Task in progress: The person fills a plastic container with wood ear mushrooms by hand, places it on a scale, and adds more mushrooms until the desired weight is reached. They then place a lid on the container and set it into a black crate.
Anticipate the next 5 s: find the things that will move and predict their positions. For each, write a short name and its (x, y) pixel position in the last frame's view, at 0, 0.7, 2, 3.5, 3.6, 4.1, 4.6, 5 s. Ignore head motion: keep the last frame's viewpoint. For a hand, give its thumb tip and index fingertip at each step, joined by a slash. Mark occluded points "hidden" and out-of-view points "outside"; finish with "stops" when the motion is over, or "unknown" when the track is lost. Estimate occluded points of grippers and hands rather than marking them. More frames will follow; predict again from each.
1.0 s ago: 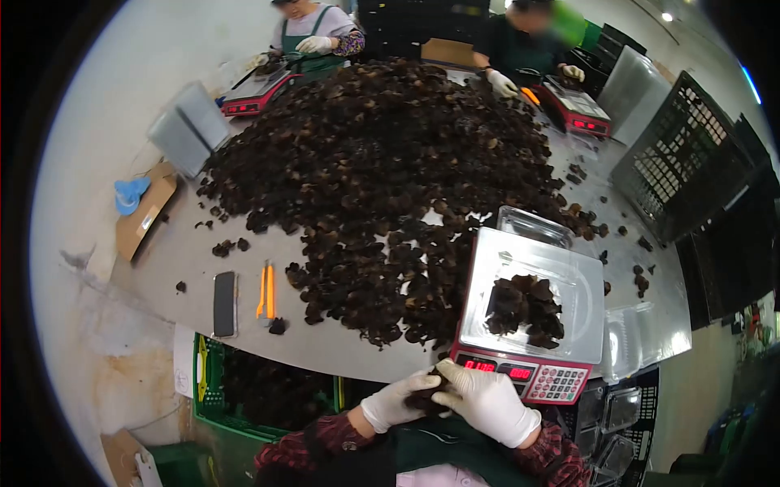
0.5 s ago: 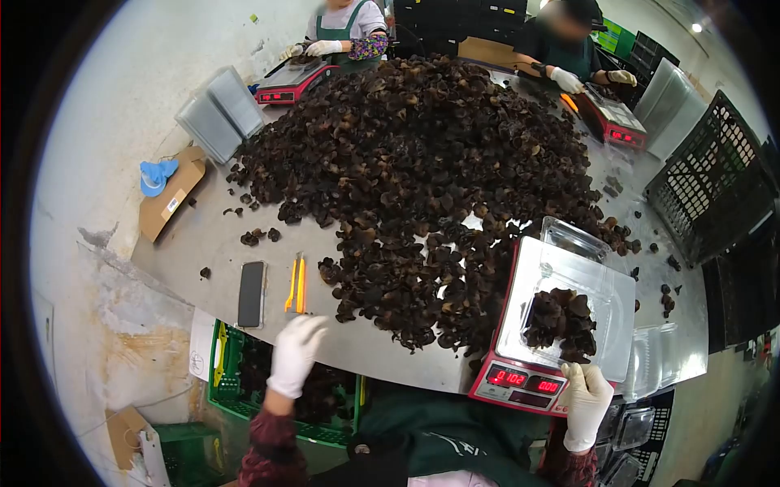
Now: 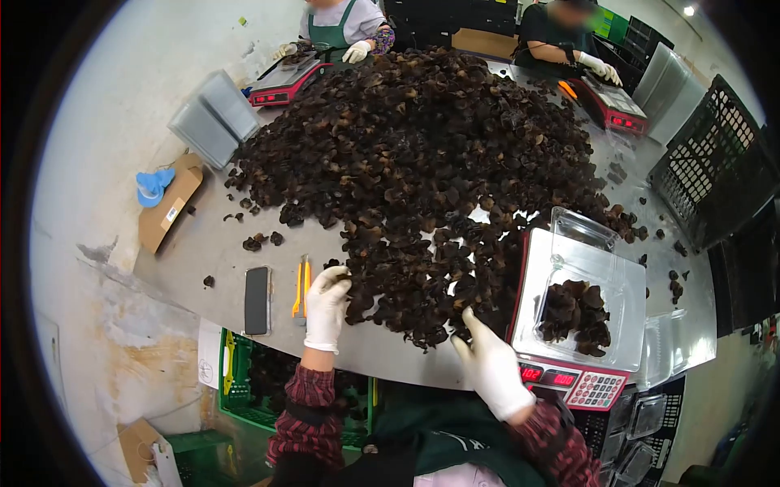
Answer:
left hand: (348, 285)/(346, 270) (345, 307)/(340, 296) (407, 293)/(414, 280) (368, 340)/(363, 316) (376, 323)/(370, 297) (366, 320)/(364, 305) (359, 329)/(359, 314) (365, 325)/(362, 309)
right hand: (455, 342)/(469, 312) (427, 315)/(435, 305) (639, 337)/(638, 329) (640, 342)/(632, 340) (639, 342)/(632, 340) (638, 345)/(633, 342) (641, 347)/(635, 345) (643, 351)/(637, 347)

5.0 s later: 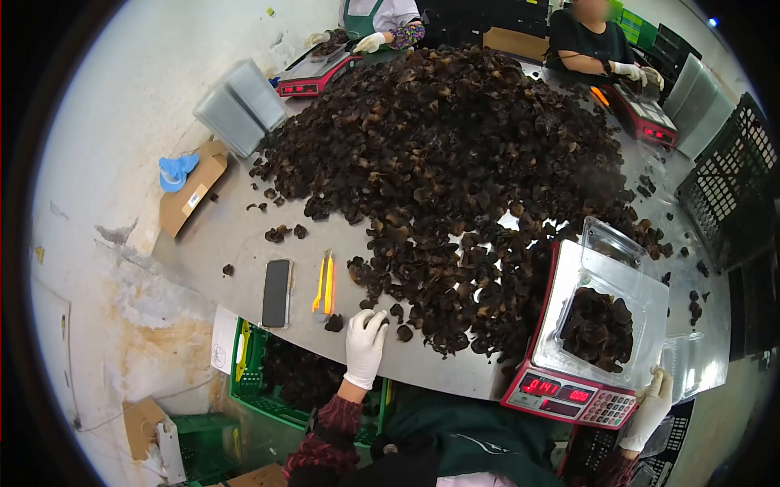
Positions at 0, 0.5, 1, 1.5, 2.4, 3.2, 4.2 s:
clear plastic clamshell container: (600, 314) (600, 314) (600, 314) (600, 314) (600, 314) (606, 318) (637, 395)
small bunch of wood ear mushrooms: hidden (396, 293) (630, 329) (624, 327) hidden hidden hidden
left hand: (386, 326)/(384, 309) (401, 296)/(409, 288) (626, 357)/(645, 335) (585, 301)/(593, 292) (481, 320)/(482, 309) (608, 276)/(618, 258) (596, 398)/(599, 366)
right hand: (659, 373)/(654, 369) (653, 377)/(652, 374) (641, 369)/(644, 362) (639, 371)/(640, 364) (645, 380)/(643, 375) (629, 374)/(631, 373) (658, 433)/(651, 434)

